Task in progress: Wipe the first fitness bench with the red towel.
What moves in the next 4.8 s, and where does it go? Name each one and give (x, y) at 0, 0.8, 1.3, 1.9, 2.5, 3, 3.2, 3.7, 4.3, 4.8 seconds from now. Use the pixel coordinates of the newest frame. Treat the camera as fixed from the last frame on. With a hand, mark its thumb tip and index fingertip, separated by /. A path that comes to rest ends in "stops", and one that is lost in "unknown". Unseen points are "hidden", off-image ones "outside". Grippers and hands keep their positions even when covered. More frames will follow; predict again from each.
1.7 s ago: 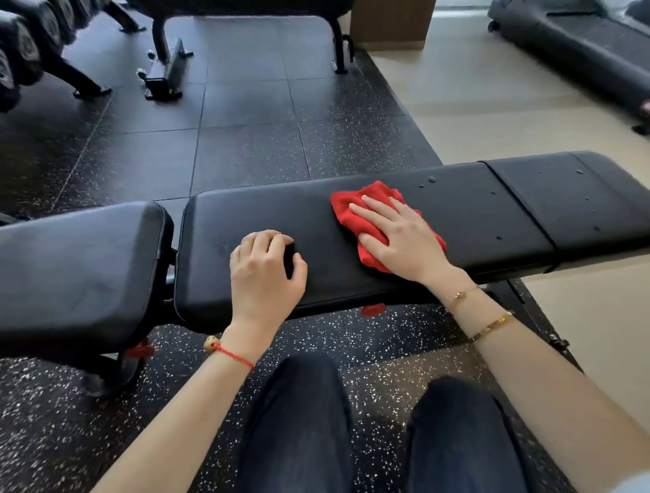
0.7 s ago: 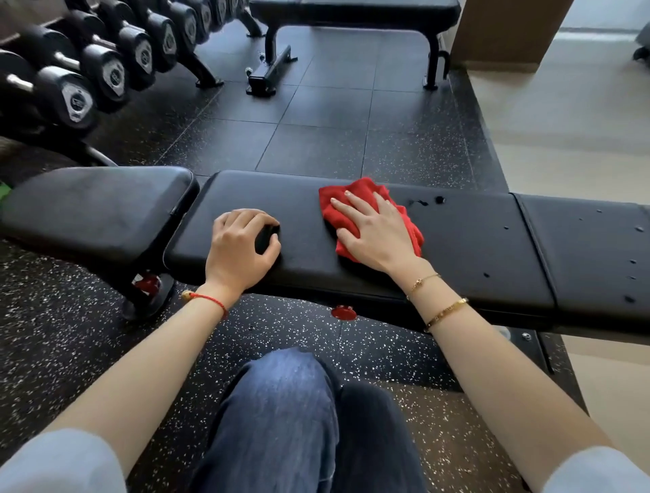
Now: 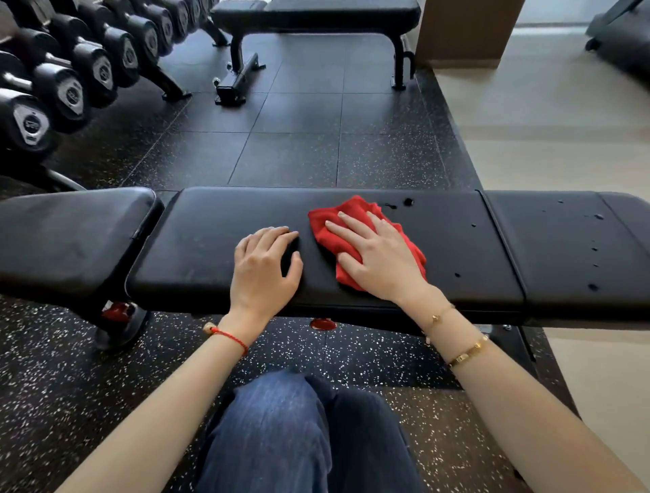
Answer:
red towel: (365, 241) (414, 219) (393, 235) (397, 250) (447, 255) (441, 257) (467, 225) (464, 227) (457, 220) (468, 263)
left hand: (295, 255)/(292, 237) (295, 255)/(294, 238) (296, 256)/(295, 237) (294, 258)/(293, 238) (295, 260)/(294, 240) (334, 254)/(338, 239) (332, 255)/(337, 240) (331, 256)/(339, 238) (330, 255)/(337, 238) (327, 258)/(334, 245)
right hand: (341, 253)/(330, 222) (389, 223)/(385, 196) (374, 244)/(362, 214) (375, 260)/(363, 228) (420, 260)/(415, 226) (416, 267)/(409, 233) (436, 223)/(439, 197) (437, 229)/(434, 201) (430, 226)/(427, 197) (441, 270)/(435, 234)

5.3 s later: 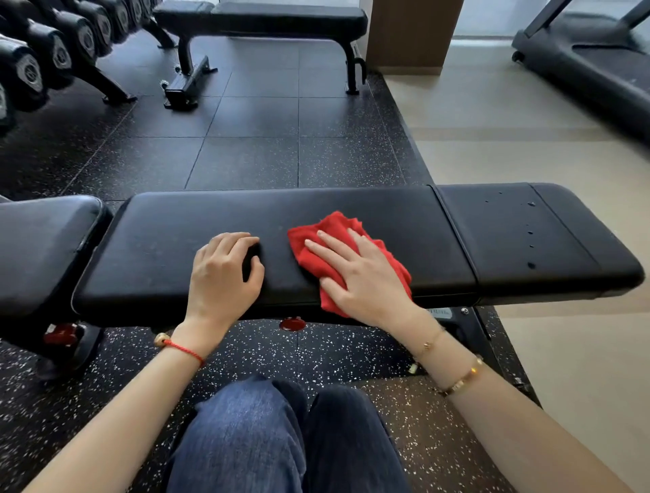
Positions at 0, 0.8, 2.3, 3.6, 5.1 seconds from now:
red towel: (346, 261) (349, 244) (291, 210) (339, 249) (497, 258)
left hand: (251, 260)/(251, 245) (250, 261)/(248, 244) (205, 263)/(202, 247) (268, 261)/(267, 240) (412, 252)/(414, 231)
right hand: (324, 279)/(311, 242) (332, 258)/(316, 227) (263, 218)/(255, 193) (316, 265)/(302, 232) (475, 258)/(470, 231)

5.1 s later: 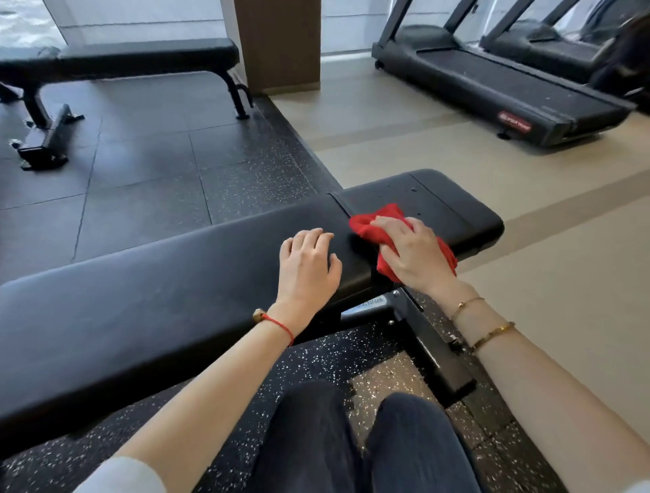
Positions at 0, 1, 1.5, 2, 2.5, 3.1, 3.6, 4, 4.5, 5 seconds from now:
red towel: (400, 241) (421, 209) (419, 212) (405, 221) (383, 203) (392, 202) (411, 205) (441, 221) (423, 235) (432, 218)
left hand: (330, 256)/(328, 236) (343, 256)/(338, 240) (345, 254)/(340, 239) (339, 260)/(339, 243) (343, 242)/(337, 233) stops
right hand: (383, 246)/(374, 223) (402, 213)/(391, 192) (404, 223)/(388, 201) (391, 233)/(372, 212) (367, 213)/(351, 194) (376, 213)/(360, 194) (392, 212)/(377, 193) (425, 231)/(408, 209) (413, 253)/(391, 229) (418, 232)/(398, 211)

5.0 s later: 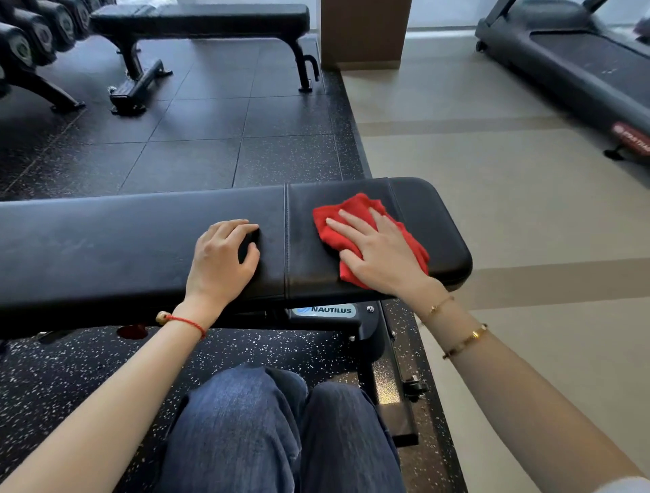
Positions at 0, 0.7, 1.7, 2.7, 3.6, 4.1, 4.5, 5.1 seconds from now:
red towel: (368, 238) (356, 216) (326, 231) (281, 212) (313, 226) (334, 245) (367, 236) (372, 236)
left hand: (249, 246)/(252, 230) (247, 245)/(252, 230) (242, 245)/(246, 232) (210, 252)/(214, 237) (210, 250)/(213, 232) (265, 253)/(262, 230) (276, 258)/(275, 235) (273, 257)/(274, 234)
right hand: (343, 250)/(330, 221) (331, 227)/(319, 200) (303, 247)/(286, 217) (253, 222)/(242, 199) (292, 235)/(279, 210) (311, 260)/(297, 228) (337, 244)/(329, 215) (345, 248)/(334, 218)

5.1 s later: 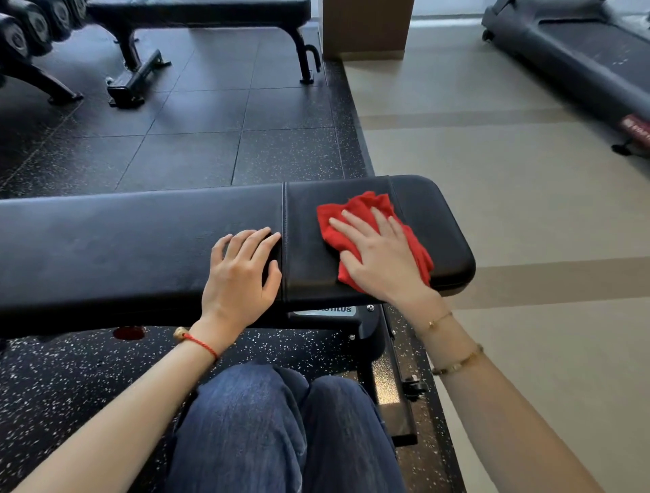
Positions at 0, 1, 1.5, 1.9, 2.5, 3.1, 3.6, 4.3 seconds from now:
red towel: (373, 239) (410, 219) (346, 244) (385, 219) (291, 214) (311, 249) (316, 207) hidden
left hand: (270, 260)/(271, 236) (272, 262)/(273, 239) (273, 261)/(270, 241) (273, 261)/(270, 241) (220, 258)/(219, 240) (233, 267)/(238, 247) (218, 202)/(230, 185) unknown
right hand: (344, 251)/(333, 220) (382, 221)/(379, 194) (319, 261)/(306, 227) (356, 218)/(352, 192) (265, 226)/(254, 203) (286, 261)/(276, 226) (297, 214)/(290, 189) unknown

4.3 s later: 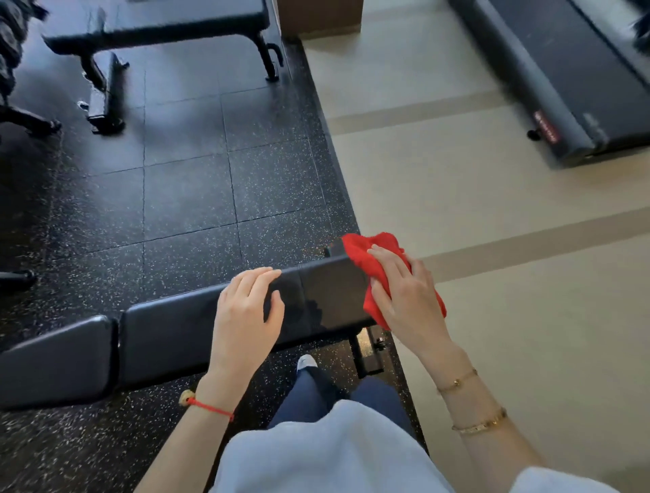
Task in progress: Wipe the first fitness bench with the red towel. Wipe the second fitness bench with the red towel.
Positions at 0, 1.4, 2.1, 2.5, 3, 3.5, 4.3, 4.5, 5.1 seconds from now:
red towel: (389, 278) (607, 145) outside outside outside outside outside outside outside
left hand: (272, 293)/(276, 274) (515, 162)/(512, 151) (389, 12)/(388, 4) outside outside outside outside outside outside
right hand: (377, 278)/(373, 250) (598, 143)/(583, 127) outside outside outside outside outside outside outside

